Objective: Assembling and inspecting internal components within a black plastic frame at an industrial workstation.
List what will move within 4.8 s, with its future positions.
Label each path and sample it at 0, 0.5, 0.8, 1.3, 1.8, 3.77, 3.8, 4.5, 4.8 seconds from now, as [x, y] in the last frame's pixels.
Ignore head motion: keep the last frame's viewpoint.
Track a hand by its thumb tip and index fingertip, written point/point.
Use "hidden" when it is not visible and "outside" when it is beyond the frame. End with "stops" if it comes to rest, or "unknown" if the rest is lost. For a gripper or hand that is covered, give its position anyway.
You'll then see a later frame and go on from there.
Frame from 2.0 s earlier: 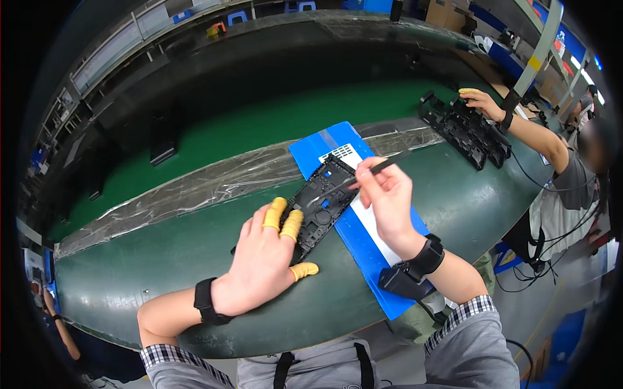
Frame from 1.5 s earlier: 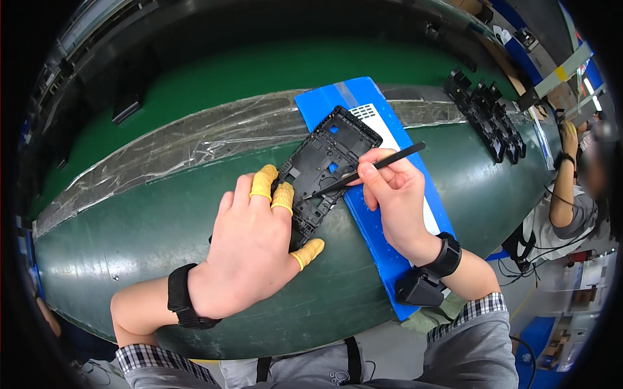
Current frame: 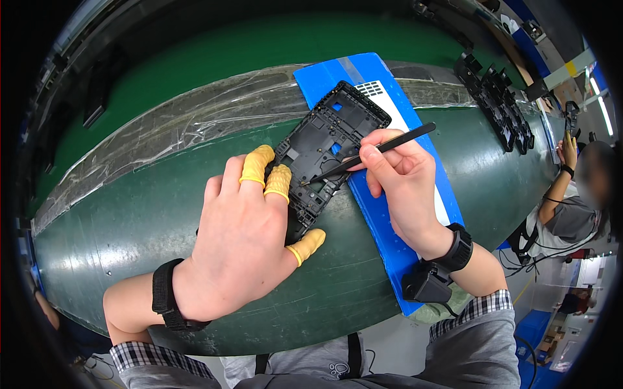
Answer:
black tweezers: [371, 154] [417, 105] [429, 90] [415, 87] [416, 91] [444, 94] [446, 94] [394, 141] [386, 148]
black plastic frame: [307, 165] [314, 167] [316, 174] [182, 197] [137, 246] hidden hidden hidden hidden
black plastic frame: hidden hidden hidden hidden hidden [360, 145] [355, 152] [335, 155] [325, 159]
left hand: [300, 236]/[282, 175] [306, 233]/[296, 181] [306, 254]/[293, 185] unknown
right hand: [365, 150]/[363, 144] [425, 98]/[418, 95] [433, 85]/[427, 82] [422, 78]/[418, 80] [416, 83]/[415, 83] [438, 86]/[438, 85] [441, 85]/[441, 84] [388, 137]/[389, 129] [386, 142]/[385, 134]

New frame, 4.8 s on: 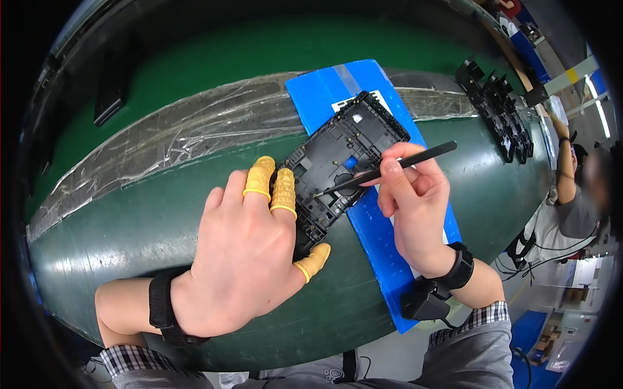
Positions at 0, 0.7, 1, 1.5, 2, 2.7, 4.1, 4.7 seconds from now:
black tweezers: [386, 169] [401, 157] [407, 152] [416, 143] [431, 107] [423, 107] [406, 94] [396, 124]
black plastic frame: [321, 183] [318, 185] [318, 185] [323, 186] [334, 186] [110, 252] hidden hidden
black plastic frame: [486, 113] [486, 113] [486, 113] [486, 113] [486, 113] [486, 113] [484, 110] [536, 150]
left hand: [303, 251]/[280, 183] [297, 254]/[278, 184] [300, 252]/[279, 182] [307, 247]/[302, 190] [295, 280]/[284, 180] [135, 177]/[110, 58] [465, 83]/[474, 86] [471, 122]/[497, 129]

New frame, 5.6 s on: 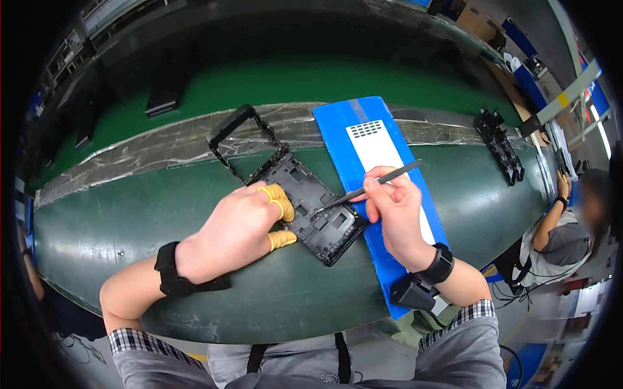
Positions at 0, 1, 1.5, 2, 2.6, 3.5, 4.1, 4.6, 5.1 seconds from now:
black tweezers: [370, 187] [355, 186] [357, 184] [357, 184] [418, 134] [420, 131] [376, 198] stops
left hand: [284, 242]/[284, 220] [288, 238]/[286, 216] [288, 239]/[287, 214] [286, 241]/[285, 216] [291, 236]/[304, 212] [292, 249]/[316, 237] [295, 239]/[308, 222] [295, 241]/[308, 222] unknown
right hand: [366, 182]/[364, 177] [357, 178]/[354, 173] [357, 177]/[356, 172] [356, 178]/[354, 172] [423, 127]/[418, 127] [421, 124]/[419, 124] [376, 192]/[374, 186] stops

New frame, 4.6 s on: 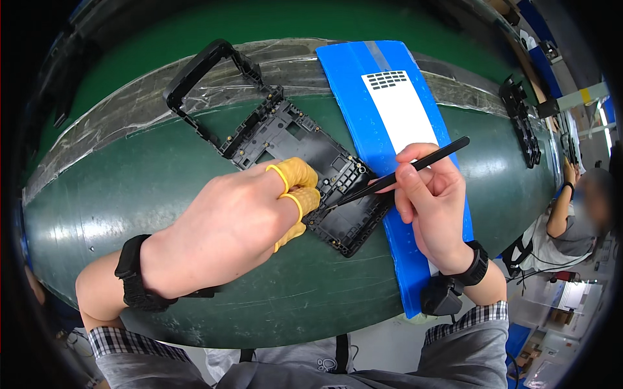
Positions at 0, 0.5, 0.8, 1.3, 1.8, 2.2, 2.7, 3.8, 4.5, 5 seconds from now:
black tweezers: [399, 175] [398, 175] [399, 174] [404, 177] [416, 182] [416, 156] [454, 121] [429, 85] [451, 94] [436, 93]
black plastic frame: [287, 154] [287, 153] [286, 153] [285, 153] [285, 149] [292, 149] [316, 167] [118, 207] [130, 20] [124, 24]
right hand: [402, 167]/[397, 158] [400, 168]/[397, 158] [400, 169]/[397, 159] [400, 177]/[401, 164] [419, 178]/[420, 167] [433, 145]/[429, 138] [464, 114]/[455, 110] [436, 75]/[434, 76] [448, 83]/[444, 82] [443, 88]/[440, 86]

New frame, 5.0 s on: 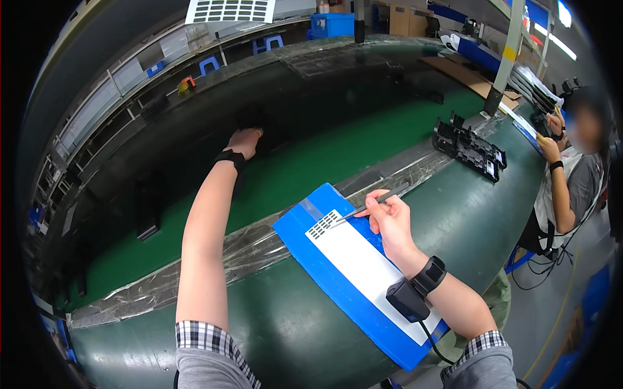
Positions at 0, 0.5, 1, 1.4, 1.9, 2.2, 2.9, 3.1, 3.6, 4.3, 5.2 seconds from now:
black tweezers: [368, 205] [380, 195] [382, 194] [341, 273] [343, 280] [343, 281] [343, 280] [343, 280] [342, 281] [358, 256] [375, 191]
black plastic frame: [261, 123] [250, 250] [312, 321] [293, 316] [294, 300] [296, 300] [297, 299] [297, 299] [296, 300] [298, 307] [330, 347]
left hand: [248, 142]/[259, 129] [272, 255]/[275, 248] [303, 328]/[288, 279] [300, 350]/[272, 300] [306, 352]/[275, 304] [304, 352]/[275, 305] [304, 353]/[274, 304] [304, 353]/[274, 305] [303, 354]/[274, 305] [304, 347]/[296, 312] [277, 366]/[212, 319]
right hand: [371, 198]/[369, 198] [379, 188]/[379, 188] [383, 186]/[381, 185] [344, 264]/[343, 260] [340, 277]/[339, 273] [341, 278]/[337, 271] [342, 278]/[338, 271] [341, 278]/[338, 271] [339, 279]/[336, 271] [356, 252]/[354, 248] [379, 182]/[376, 183]

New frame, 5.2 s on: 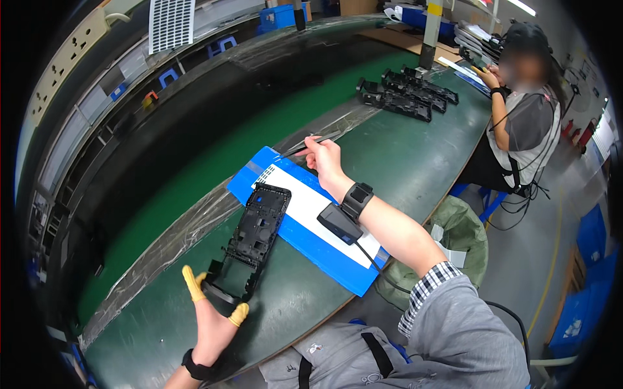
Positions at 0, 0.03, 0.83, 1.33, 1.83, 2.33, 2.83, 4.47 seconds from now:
black tweezers: [306, 146] [306, 147] [289, 158] [296, 154] [293, 159] [296, 153] [306, 149] [277, 205]
black plastic frame: [249, 243] [249, 243] [199, 278] [153, 203] [156, 176] [156, 176] hidden hidden
black plastic frame: hidden hidden hidden hidden hidden hidden [233, 119] [257, 231]
left hand: [244, 309]/[185, 269] [238, 306]/[176, 267] [217, 281]/[179, 231] [169, 239]/[137, 216] [236, 110]/[244, 91] [228, 116]/[235, 100] [223, 139]/[222, 133] [267, 273]/[240, 245]
right hand: [307, 137]/[306, 140] [308, 137]/[307, 140] [286, 154]/[287, 154] [289, 153]/[290, 153] [291, 154]/[291, 153] [293, 150]/[293, 150] [301, 146]/[301, 145] [274, 204]/[272, 201]

